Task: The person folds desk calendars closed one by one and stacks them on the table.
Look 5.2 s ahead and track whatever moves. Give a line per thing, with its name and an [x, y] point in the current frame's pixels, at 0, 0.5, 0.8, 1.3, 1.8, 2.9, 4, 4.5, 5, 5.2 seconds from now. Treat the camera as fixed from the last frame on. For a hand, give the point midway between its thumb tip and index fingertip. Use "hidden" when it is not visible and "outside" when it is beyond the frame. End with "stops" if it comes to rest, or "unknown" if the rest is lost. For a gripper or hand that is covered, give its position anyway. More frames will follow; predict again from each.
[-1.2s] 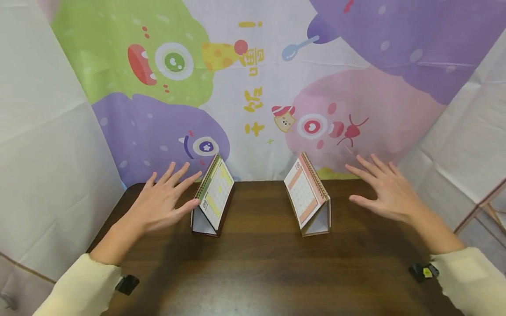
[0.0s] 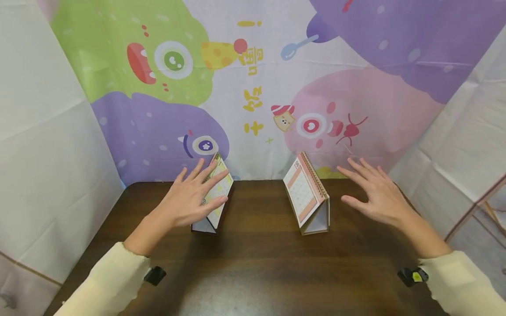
left hand: [227, 182] [235, 183] [239, 185] [244, 183] [251, 184] [263, 181] [275, 169] [277, 167] [282, 166] [285, 165]
right hand: [332, 183] [331, 183] [329, 184] [330, 186] [328, 188] [327, 190] [326, 195] [326, 201] stops

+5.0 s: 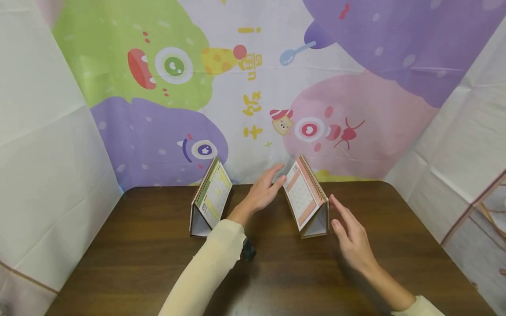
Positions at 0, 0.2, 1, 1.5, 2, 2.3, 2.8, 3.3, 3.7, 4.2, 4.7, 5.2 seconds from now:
left hand: [281, 169] [284, 168] [294, 161] [301, 160] stops

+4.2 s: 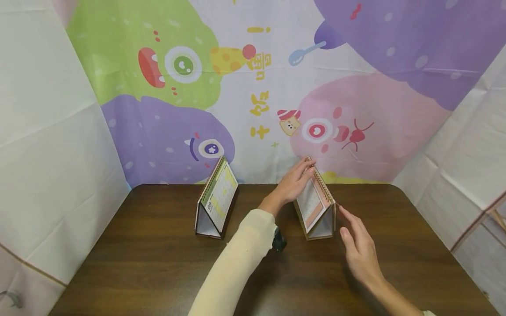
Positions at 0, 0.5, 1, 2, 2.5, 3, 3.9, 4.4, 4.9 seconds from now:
left hand: [309, 164] [309, 165] [308, 165] [298, 154] [284, 143] [275, 146] [266, 160] [266, 169] [271, 170]
right hand: [333, 214] [334, 209] [338, 204] [328, 203] [322, 207] [320, 209] [318, 220] [318, 225] [318, 226]

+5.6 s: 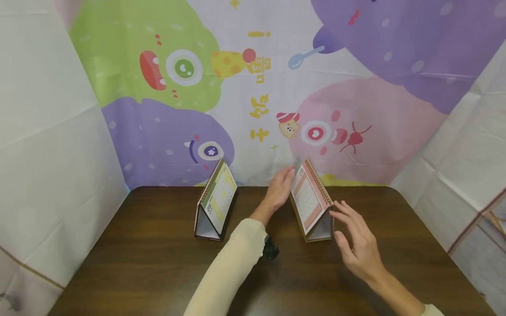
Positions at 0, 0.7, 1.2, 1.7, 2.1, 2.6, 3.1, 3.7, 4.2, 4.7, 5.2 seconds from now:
left hand: [289, 166] [301, 167] [302, 166] stops
right hand: [327, 218] [332, 214] [329, 217] [329, 217] [330, 215] [331, 215] [330, 216] [331, 215] [331, 216] [332, 215] [335, 207]

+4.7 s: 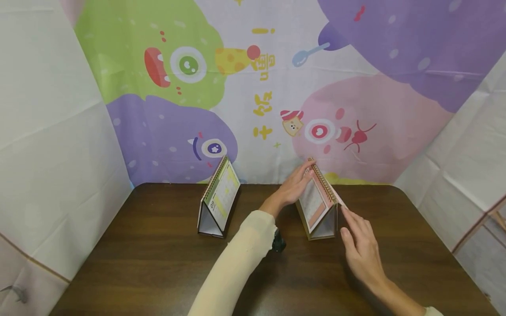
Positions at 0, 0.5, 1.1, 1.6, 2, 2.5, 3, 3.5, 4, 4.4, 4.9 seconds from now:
right hand: [336, 213] [338, 205] [333, 202] [327, 201] [325, 202] [324, 202] [322, 204] [322, 206] stops

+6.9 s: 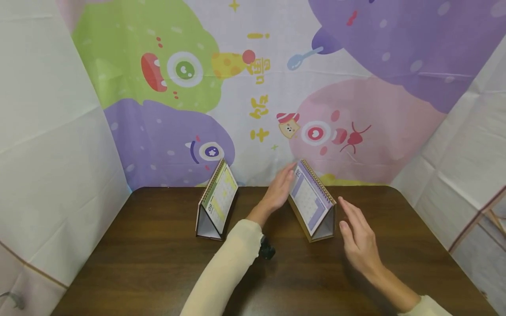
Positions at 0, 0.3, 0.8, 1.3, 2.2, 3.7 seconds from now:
left hand: [290, 166] [295, 164] [300, 165] stops

